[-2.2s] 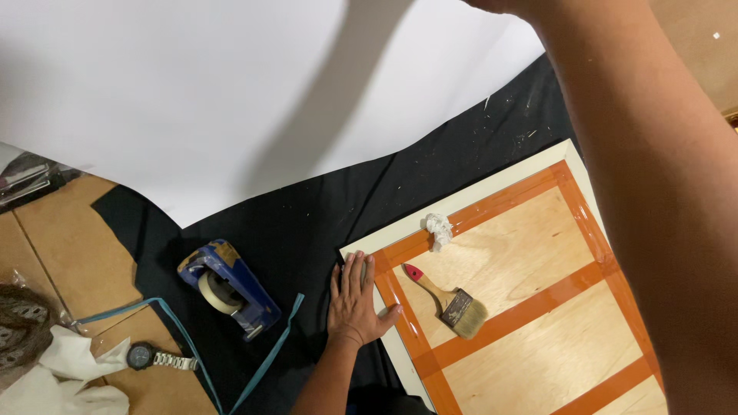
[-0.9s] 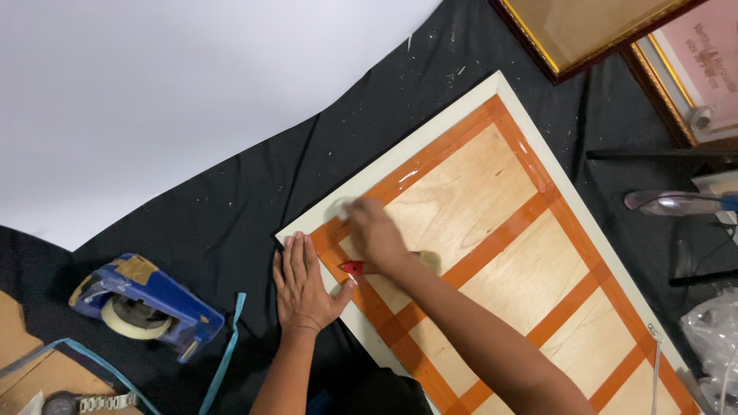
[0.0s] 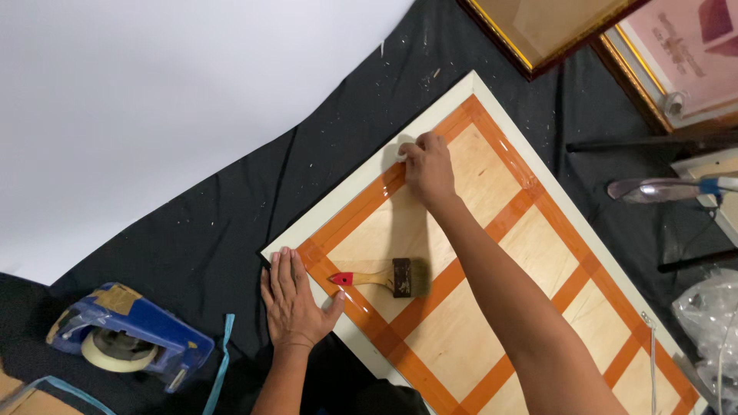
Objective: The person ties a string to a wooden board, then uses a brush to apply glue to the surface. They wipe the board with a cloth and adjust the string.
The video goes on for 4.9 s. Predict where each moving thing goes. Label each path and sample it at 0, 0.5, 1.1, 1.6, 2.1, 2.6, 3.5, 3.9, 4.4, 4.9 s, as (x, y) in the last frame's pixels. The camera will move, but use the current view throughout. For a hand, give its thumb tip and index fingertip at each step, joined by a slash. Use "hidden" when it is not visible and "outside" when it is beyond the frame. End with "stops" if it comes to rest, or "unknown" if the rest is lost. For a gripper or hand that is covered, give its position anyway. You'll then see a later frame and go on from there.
small white cloth wad: (405, 150) (323, 240) (322, 257) (471, 109) (473, 112) (478, 106) (601, 270) (594, 297) (604, 298) (616, 286)
left hand: (342, 288)/(292, 249) (343, 289)/(289, 248) (345, 292)/(294, 249) (344, 292)/(294, 251) (345, 294)/(295, 251) (346, 292)/(296, 250) (334, 290)/(284, 245) (342, 246)/(298, 227) (532, 388)/(524, 323) (533, 387)/(516, 319)
right hand: (399, 164)/(394, 159) (341, 235)/(334, 224) (337, 254)/(330, 244) (478, 116)/(475, 109) (478, 112)/(474, 107) (466, 116)/(475, 109) (563, 264)/(588, 272) (566, 301)/(589, 297) (565, 293)/(595, 294) (587, 284)/(618, 284)

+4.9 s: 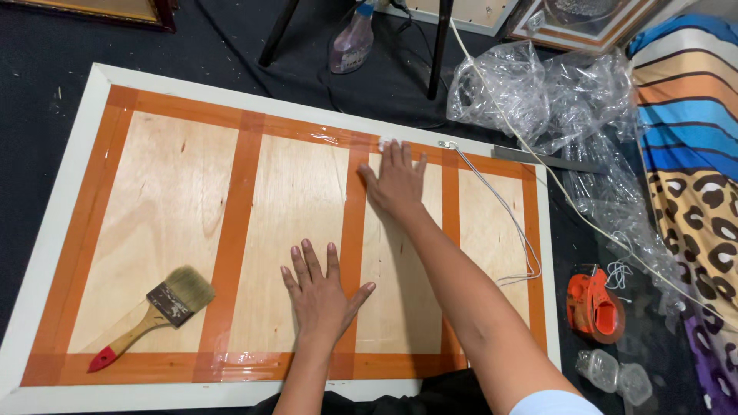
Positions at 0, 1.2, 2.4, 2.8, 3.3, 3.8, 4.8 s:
small white cloth wad: (386, 145) (437, 206) (531, 178) hidden hidden hidden (528, 352)
left hand: (374, 285)/(328, 244) (375, 301)/(322, 247) (372, 302)/(321, 245) (374, 301)/(322, 245) (372, 304)/(321, 246) (373, 305)/(321, 249) (345, 292)/(306, 244)
right hand: (363, 163)/(392, 140) (446, 214)/(443, 207) (510, 187)/(518, 179) (522, 184)/(527, 165) (526, 187)/(525, 166) (522, 187)/(520, 169) (533, 356)/(533, 345)

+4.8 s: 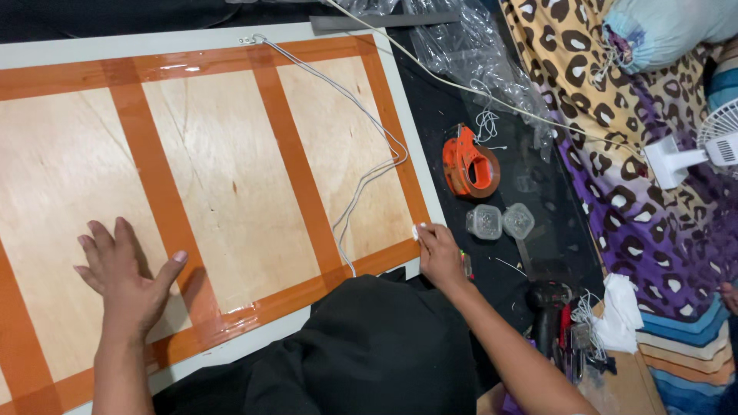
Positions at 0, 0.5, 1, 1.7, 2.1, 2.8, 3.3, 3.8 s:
small white cloth wad: (417, 232) (409, 247) (185, 222) (252, 293) (119, 356) (53, 383) (62, 349) outside
red-tipped wooden paintbrush: outside outside outside outside outside outside (121, 269) (121, 269)
left hand: (189, 256)/(119, 221) (97, 237)/(78, 227) (208, 252)/(200, 233) (240, 301)/(238, 290) (120, 367)/(103, 367) outside (88, 352)/(35, 359) outside
right hand: (422, 234)/(419, 224) (408, 249)/(408, 240) (213, 223)/(213, 213) (199, 263)/(202, 246) (182, 270)/(185, 248) (175, 287)/(176, 264) (188, 295)/(187, 268) (210, 340)/(172, 292)

